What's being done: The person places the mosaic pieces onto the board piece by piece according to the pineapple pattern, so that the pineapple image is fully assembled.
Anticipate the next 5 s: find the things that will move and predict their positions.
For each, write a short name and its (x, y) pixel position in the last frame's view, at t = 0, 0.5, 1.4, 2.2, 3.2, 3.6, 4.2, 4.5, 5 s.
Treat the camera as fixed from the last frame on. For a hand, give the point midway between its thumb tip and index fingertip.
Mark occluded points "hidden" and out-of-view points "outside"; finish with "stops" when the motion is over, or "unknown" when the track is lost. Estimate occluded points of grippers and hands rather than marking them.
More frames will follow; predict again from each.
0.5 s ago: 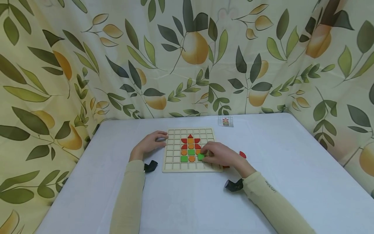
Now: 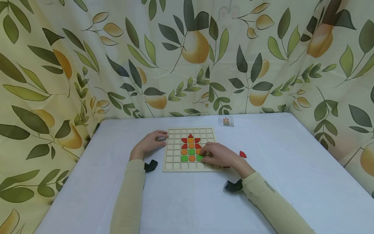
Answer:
green square tile: hidden hidden (224, 155) (197, 164) (193, 165) stops
red quarter-circle tile: (226, 165) (226, 165) (226, 165) (226, 165) (226, 165) (226, 165) (225, 163) (227, 161) (226, 156)
right hand: (207, 158) (211, 155) (231, 156) (204, 164) (206, 161) (233, 160) (231, 164) (233, 162) (232, 158)

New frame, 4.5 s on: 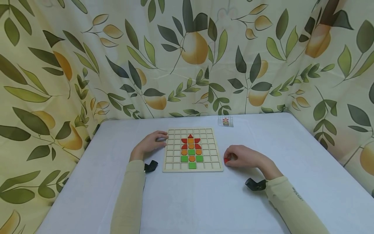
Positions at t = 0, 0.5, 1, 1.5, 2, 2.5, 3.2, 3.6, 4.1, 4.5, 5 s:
red quarter-circle tile: (227, 161) (226, 156) (228, 160) (226, 157) (223, 155) (209, 160) (200, 165) stops
right hand: (232, 162) (232, 158) (233, 160) (232, 159) (229, 157) (215, 161) (205, 167) (205, 166) (204, 166) (205, 166) (210, 159)

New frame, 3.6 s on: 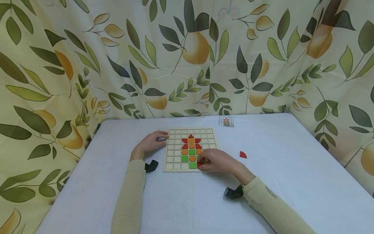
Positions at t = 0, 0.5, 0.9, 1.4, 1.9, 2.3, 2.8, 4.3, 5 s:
red quarter-circle tile: (243, 155) (243, 155) (243, 155) (243, 155) (243, 155) (242, 153) (238, 152) (234, 157) (231, 156)
right hand: (206, 166) (205, 166) (206, 166) (210, 159) (246, 151) (248, 155) (245, 154) (240, 157) (237, 157)

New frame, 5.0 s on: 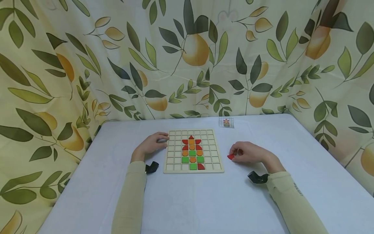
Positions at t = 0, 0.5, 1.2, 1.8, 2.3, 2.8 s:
red quarter-circle tile: (231, 157) (221, 154) (186, 165) stops
right hand: (237, 158) (227, 155) (193, 167) stops

